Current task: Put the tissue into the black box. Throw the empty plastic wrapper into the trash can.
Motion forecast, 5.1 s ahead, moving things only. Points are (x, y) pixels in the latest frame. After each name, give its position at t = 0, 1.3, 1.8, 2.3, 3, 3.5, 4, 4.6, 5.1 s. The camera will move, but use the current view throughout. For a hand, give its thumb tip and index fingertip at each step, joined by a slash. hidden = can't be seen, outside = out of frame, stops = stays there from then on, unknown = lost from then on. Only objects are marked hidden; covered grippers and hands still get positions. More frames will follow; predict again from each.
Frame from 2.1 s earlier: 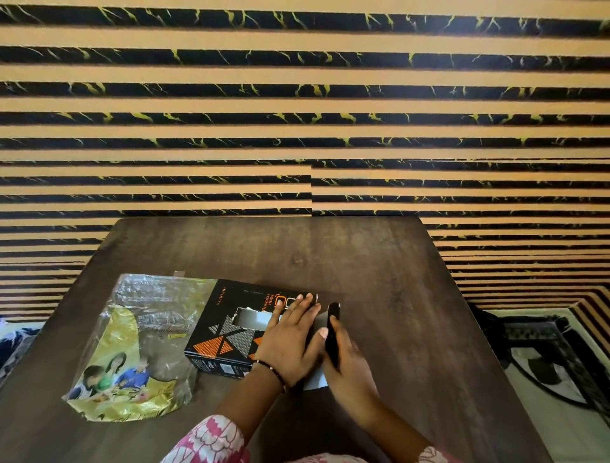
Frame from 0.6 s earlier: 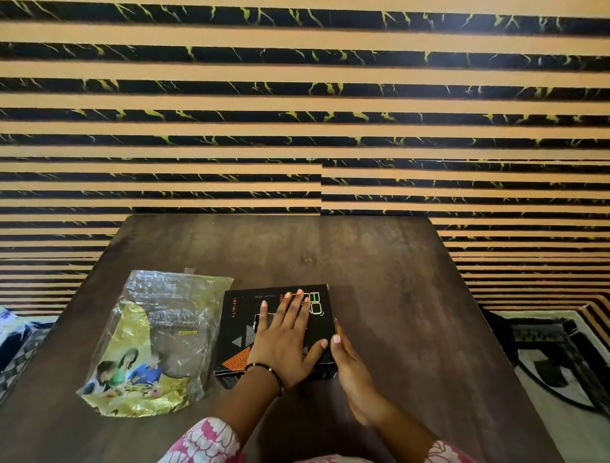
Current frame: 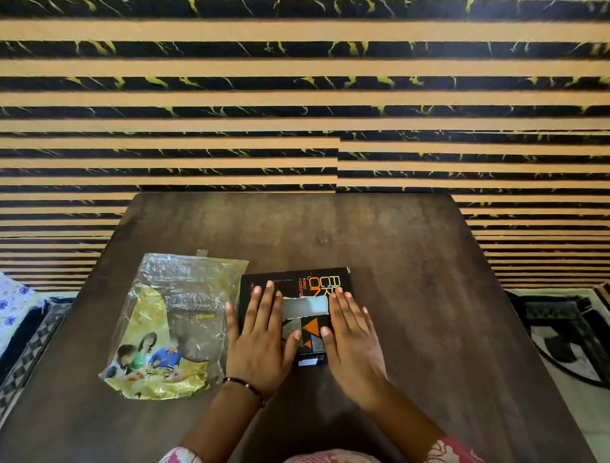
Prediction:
black cardboard box: (295, 315) (294, 199) stops
clear and yellow plastic wrapper: (174, 325) (174, 325) (178, 332) (271, 306) (289, 302) (316, 308) (298, 321) (312, 330) (303, 322)
left hand: (296, 326)/(277, 298) (290, 187)/(280, 170) (243, 274)/(215, 257) (299, 338)/(268, 310) (270, 363)/(245, 319) (263, 356)/(269, 337) (274, 357)/(273, 339) (291, 367)/(279, 305) (279, 354)/(274, 341)
right hand: (326, 325)/(334, 296) (308, 190)/(314, 175) (312, 285)/(311, 280) (321, 348)/(329, 320) (284, 370)/(267, 350) (284, 352)/(292, 324) (268, 371)/(265, 354) (286, 355)/(278, 337) (285, 378)/(292, 338)

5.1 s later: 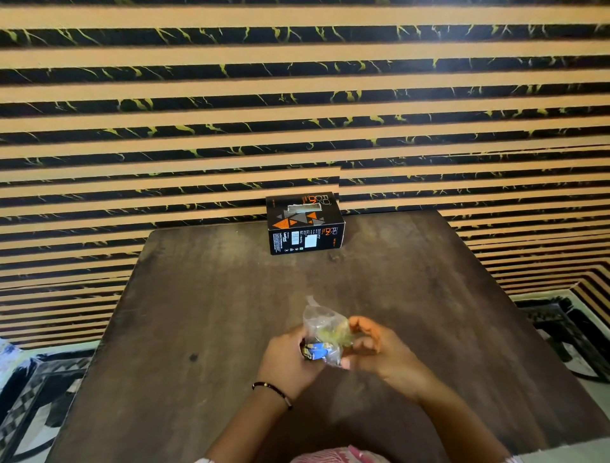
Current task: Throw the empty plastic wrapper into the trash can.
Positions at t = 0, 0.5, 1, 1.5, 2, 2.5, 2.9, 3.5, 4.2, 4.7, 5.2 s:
clear and yellow plastic wrapper: (325, 337) (346, 343) (390, 323) (562, 378) outside outside outside outside outside outside (532, 304)
left hand: (326, 352)/(318, 341) (340, 380)/(344, 329) (381, 335)/(377, 332) (579, 419)/(528, 352) outside outside outside outside outside outside/(609, 267) (536, 325)/(512, 316)
right hand: (338, 368)/(336, 334) (354, 346)/(358, 336) (386, 355)/(389, 315) (555, 405)/(575, 392) outside outside outside outside outside outside (533, 307)/(537, 302)

